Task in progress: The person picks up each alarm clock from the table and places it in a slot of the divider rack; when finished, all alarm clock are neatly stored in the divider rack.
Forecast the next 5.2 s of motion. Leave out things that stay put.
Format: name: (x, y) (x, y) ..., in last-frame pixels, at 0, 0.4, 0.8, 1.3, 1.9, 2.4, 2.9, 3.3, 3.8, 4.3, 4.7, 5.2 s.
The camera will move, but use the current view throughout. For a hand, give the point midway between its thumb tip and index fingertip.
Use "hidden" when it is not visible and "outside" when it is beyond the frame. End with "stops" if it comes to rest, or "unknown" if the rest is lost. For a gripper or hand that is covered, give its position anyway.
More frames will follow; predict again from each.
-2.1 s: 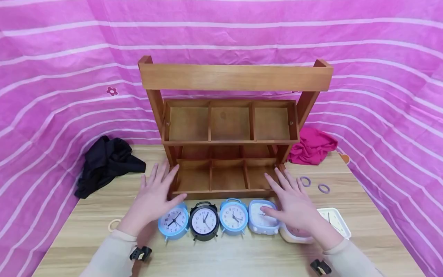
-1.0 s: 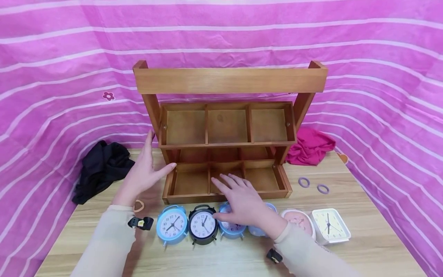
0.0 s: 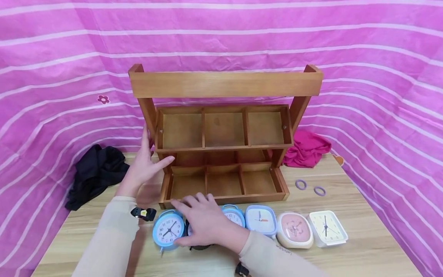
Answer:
light blue round alarm clock with red numerals: (168, 229) (168, 229) (168, 230) (168, 230) (166, 228) (165, 222) (175, 203) (183, 186) (184, 180) (185, 181) (185, 183) (184, 185)
right hand: (168, 223) (160, 233) (160, 235) (161, 234) (159, 233) (158, 225) (169, 206) (177, 189) (179, 182) (179, 182) (180, 184) (180, 187)

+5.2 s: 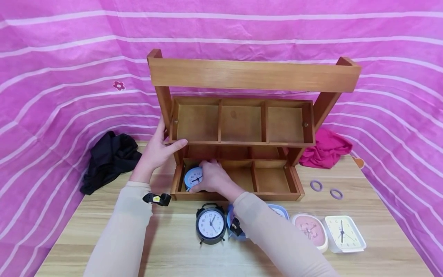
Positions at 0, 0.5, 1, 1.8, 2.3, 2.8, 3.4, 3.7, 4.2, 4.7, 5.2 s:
black round alarm clock: (211, 223) (211, 223) (211, 223) (211, 223) (211, 223) (210, 226) (210, 225) (210, 224) (210, 222) (209, 217) (214, 209)
right hand: (191, 180) (191, 181) (186, 179) (192, 198) (194, 220) (199, 232) (199, 231) (199, 230) (199, 228) (198, 223) (204, 213)

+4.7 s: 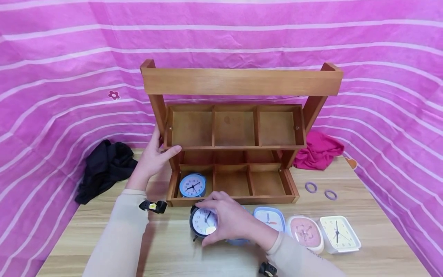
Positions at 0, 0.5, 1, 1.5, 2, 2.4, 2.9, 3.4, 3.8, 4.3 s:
black round alarm clock: (205, 221) (210, 213) (217, 199) (226, 185) (230, 178) (232, 178) (231, 180) (231, 181) stops
right hand: (194, 227) (200, 217) (208, 205) (218, 190) (223, 183) (224, 182) (224, 184) stops

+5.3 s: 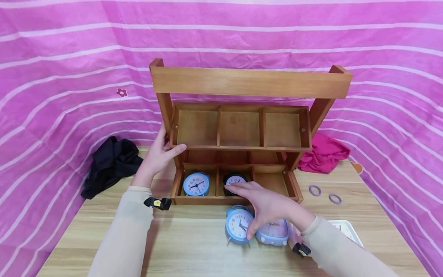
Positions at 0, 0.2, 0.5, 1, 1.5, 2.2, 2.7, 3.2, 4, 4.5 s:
light blue round twin-bell alarm clock: (240, 225) (240, 225) (240, 225) (240, 225) (240, 225) (240, 226) (240, 225) (247, 214) (262, 191) (270, 184)
right hand: (233, 213) (234, 217) (234, 229) (233, 232) (233, 231) (232, 231) (232, 229) (240, 218) (256, 195) (264, 187)

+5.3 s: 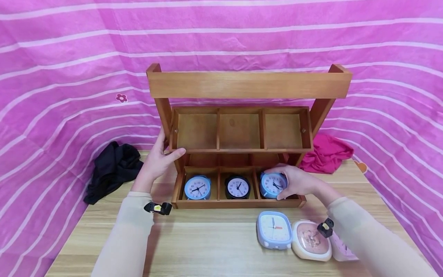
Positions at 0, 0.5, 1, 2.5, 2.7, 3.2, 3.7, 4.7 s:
pale blue square alarm clock: (275, 229) (275, 229) (275, 229) (275, 229) (275, 229) (275, 229) (273, 231) (268, 214)
right hand: (269, 188) (270, 187) (270, 189) (266, 203) (267, 214) (267, 231) (265, 232) (261, 216)

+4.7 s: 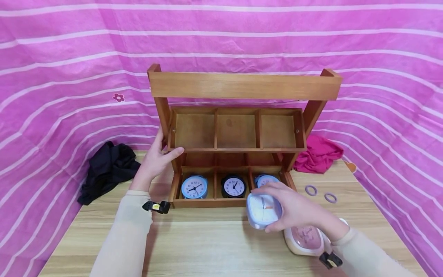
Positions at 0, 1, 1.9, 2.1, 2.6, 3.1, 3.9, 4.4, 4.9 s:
pale blue square alarm clock: (264, 211) (231, 149) (195, 129) stops
right hand: (257, 213) (221, 152) (185, 130) (186, 130) (185, 132) (193, 135) (240, 168) (267, 192) (285, 229)

